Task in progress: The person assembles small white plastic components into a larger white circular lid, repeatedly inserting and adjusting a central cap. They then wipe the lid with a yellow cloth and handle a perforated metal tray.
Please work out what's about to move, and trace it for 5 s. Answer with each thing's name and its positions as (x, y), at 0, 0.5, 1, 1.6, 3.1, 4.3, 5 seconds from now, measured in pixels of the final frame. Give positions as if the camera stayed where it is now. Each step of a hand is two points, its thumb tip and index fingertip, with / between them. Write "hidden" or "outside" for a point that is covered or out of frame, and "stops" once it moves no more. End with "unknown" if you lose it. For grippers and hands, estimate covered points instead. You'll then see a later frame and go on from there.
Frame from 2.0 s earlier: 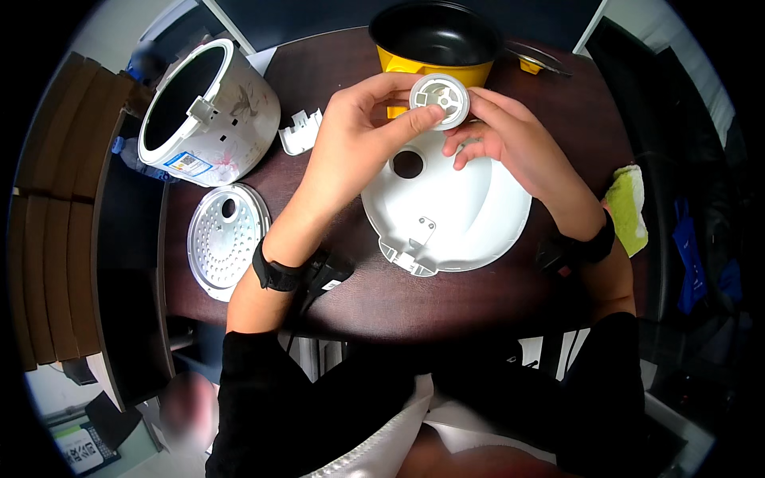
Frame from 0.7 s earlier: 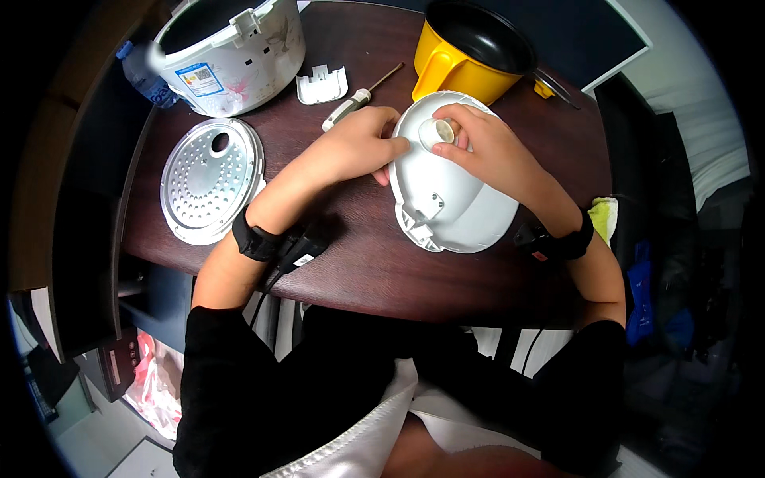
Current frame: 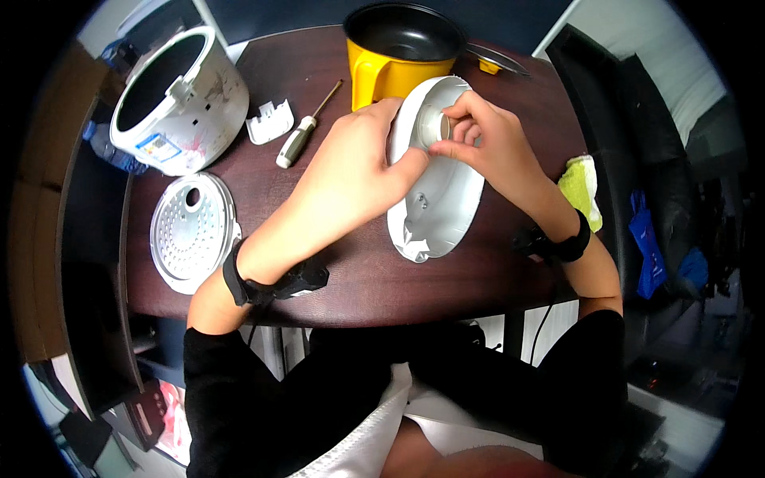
large white circular plastic lid: (436, 171) (496, 164) (519, 164) (521, 162) (508, 157) (500, 154) (480, 164)
small white plastic steam valve: (434, 129) (473, 123) (472, 123) (465, 122) (453, 117) (460, 120) (455, 137)
left hand: (419, 154)/(409, 126) (462, 152)/(461, 102) (457, 151)/(466, 96) (455, 144)/(459, 95) (446, 142)/(451, 91) (444, 134)/(446, 86) (449, 149)/(442, 98)
right hand: (432, 151)/(452, 123) (460, 132)/(483, 116) (458, 126)/(481, 113) (459, 136)/(474, 109) (459, 137)/(469, 106) (458, 142)/(471, 98) (457, 156)/(465, 114)

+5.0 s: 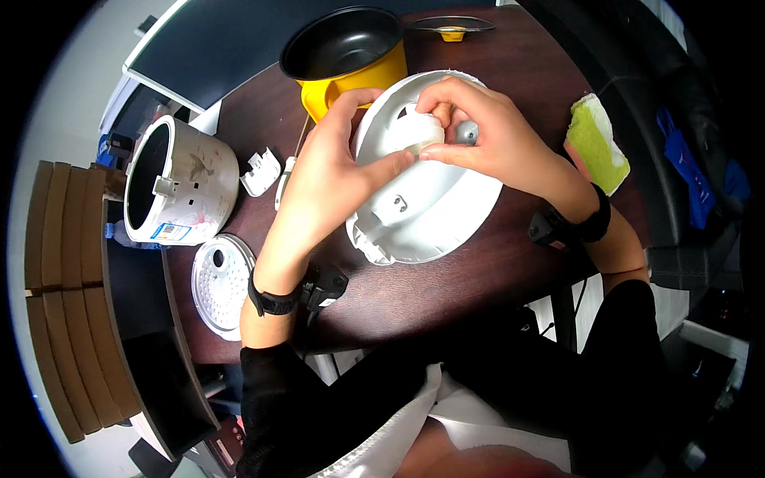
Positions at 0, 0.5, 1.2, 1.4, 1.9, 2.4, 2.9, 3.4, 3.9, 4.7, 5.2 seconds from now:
large white circular plastic lid: (426, 171) (432, 180) (441, 178) (444, 184) (444, 184) (444, 184) (444, 184) (444, 184) (446, 182) (422, 181) (424, 180)
small white plastic steam valve: (416, 136) (414, 131) (409, 125) (406, 122) (409, 112) (413, 110) (401, 101) (422, 109) (434, 133) (431, 128) (427, 128)
left hand: (411, 153)/(388, 101) (413, 152)/(394, 113) (405, 128)/(399, 110) (401, 122)/(398, 106) (397, 111)/(401, 95) (390, 107)/(401, 87) (408, 124)/(394, 85) (417, 140)/(404, 92) (394, 152)/(382, 136) (399, 146)/(395, 122) (405, 173)/(395, 104)
right hand: (428, 154)/(417, 108) (426, 145)/(410, 103) (418, 131)/(412, 116) (415, 137)/(409, 135) (427, 110)/(413, 129) (427, 113)/(409, 109) (427, 114)/(422, 96) (420, 125)/(417, 109) (439, 152)/(433, 119) (442, 152)/(430, 107) (432, 154)/(426, 99)

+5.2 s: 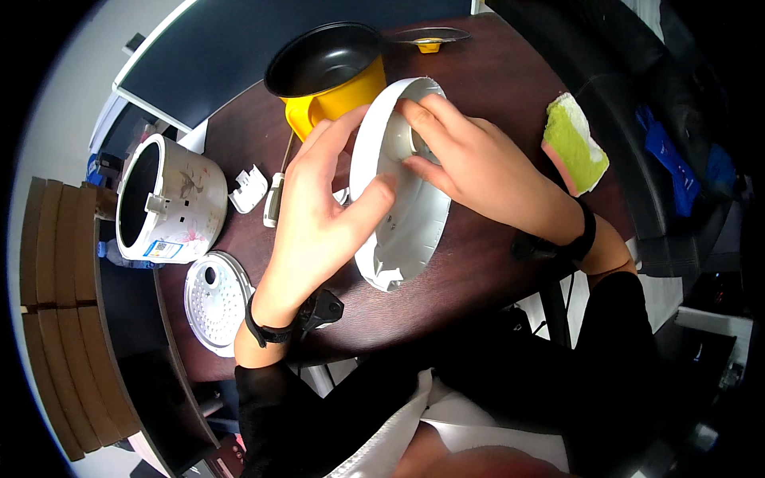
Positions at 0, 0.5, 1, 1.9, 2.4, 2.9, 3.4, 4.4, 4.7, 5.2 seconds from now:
large white circular plastic lid: (403, 184) (411, 181) (413, 178) (406, 175) (397, 176) (414, 194) (434, 207) (429, 208) (425, 203) (424, 203)
small white plastic steam valve: (406, 137) (410, 132) (411, 131) (406, 133) (409, 132) hidden hidden (437, 162) stops
left hand: (386, 180)/(375, 116) (396, 191)/(392, 109) (389, 194)/(389, 105) (379, 190)/(381, 103) (380, 190)/(388, 102) (414, 218)/(433, 118) (427, 231)/(452, 137) (407, 225)/(422, 130) (404, 225)/(413, 129) (404, 224)/(414, 130)
right hand: (413, 162)/(404, 110) (399, 151)/(407, 109) (398, 156)/(433, 123) (400, 156)/(428, 141) (408, 155)/(428, 139) (478, 137)/(442, 143) (488, 143)/(445, 147) (444, 137)/(417, 183) (437, 131)/(414, 180) (442, 140)/(427, 183)

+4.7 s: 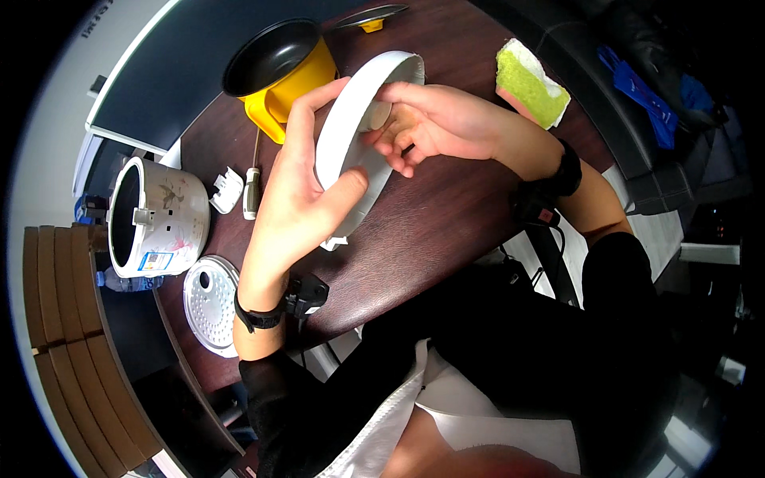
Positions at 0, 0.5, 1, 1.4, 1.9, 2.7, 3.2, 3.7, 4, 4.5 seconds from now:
large white circular plastic lid: (363, 143) (363, 143) (367, 138) (385, 130) (388, 133) (380, 132) (378, 130) stops
small white plastic steam valve: (375, 115) (377, 116) (381, 114) (377, 105) (405, 114) (391, 114) (393, 112) (398, 111) (398, 113) (398, 121)
left hand: (356, 175)/(345, 88) (356, 174)/(346, 88) (359, 178)/(356, 84) (383, 190)/(407, 103) (397, 190)/(427, 118) (383, 115)/(379, 101) (384, 112)/(377, 101) (391, 115)/(383, 106) (394, 118)/(388, 105) (395, 130)/(394, 118)
right hand: (374, 88)/(365, 139) (376, 93)/(378, 139) (384, 92)/(374, 132) (416, 116)/(390, 116) (434, 115)/(398, 109) (417, 120)/(391, 120) (424, 113)/(399, 114) (427, 91)/(401, 101) (424, 95)/(401, 103) (422, 100)/(397, 110)

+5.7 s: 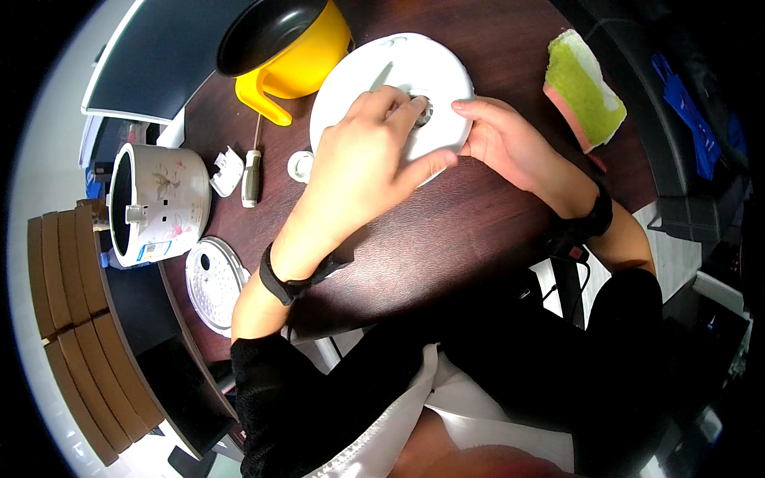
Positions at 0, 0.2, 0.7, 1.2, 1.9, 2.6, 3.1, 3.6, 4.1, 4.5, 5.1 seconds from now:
large white circular plastic lid: (392, 114) (395, 110) (398, 107) (401, 108) (389, 96) (393, 113) (397, 119) stops
small white plastic steam valve: (420, 111) (425, 103) (427, 101) (425, 102) (437, 123) (457, 101) (442, 107) (448, 105) (452, 96) stops
left hand: (442, 157)/(421, 109) (448, 177)/(431, 101) (441, 172)/(426, 100) (444, 158)/(421, 99) (408, 145)/(397, 79) (424, 174)/(430, 122) (436, 120)/(426, 95) (449, 116)/(435, 98) (450, 106)/(441, 87) (441, 99)/(431, 79) (443, 98)/(435, 83)
right hand: (459, 103)/(423, 102) (459, 99)/(427, 95) (459, 96)/(429, 90) (460, 92)/(431, 89) (444, 123)/(423, 99) (480, 115)/(443, 75) (464, 122)/(434, 83) (462, 107)/(446, 84) (467, 98)/(453, 76) (466, 100)/(452, 71) (467, 100)/(455, 76)

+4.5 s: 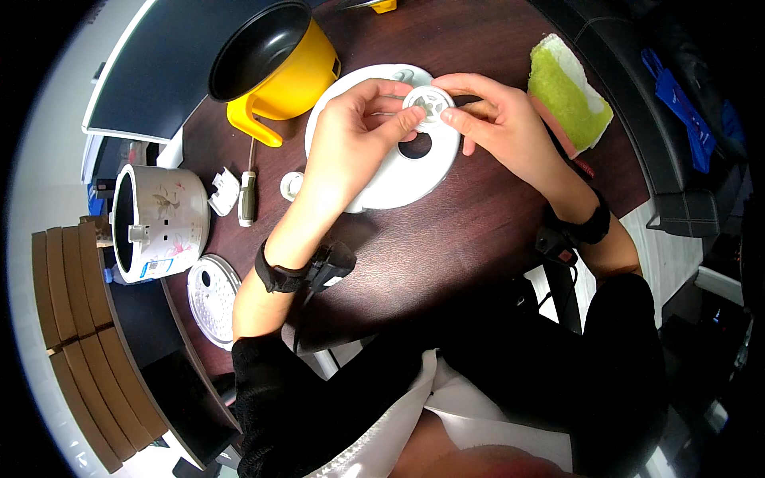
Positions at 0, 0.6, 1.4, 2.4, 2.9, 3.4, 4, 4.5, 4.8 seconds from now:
left hand: (421, 117)/(411, 97) (423, 116)/(415, 101) (428, 118)/(417, 100) (428, 126)/(424, 102) (430, 124)/(425, 102) (418, 121)/(414, 93) (426, 138)/(427, 93) (432, 134)/(431, 91) (443, 133)/(441, 89)
right hand: (445, 116)/(431, 88) (447, 116)/(436, 93) (443, 116)/(453, 113) (445, 117)/(446, 103) (445, 112)/(446, 96) (447, 124)/(432, 90) (459, 112)/(440, 90) (452, 128)/(432, 86) (449, 131)/(435, 77)

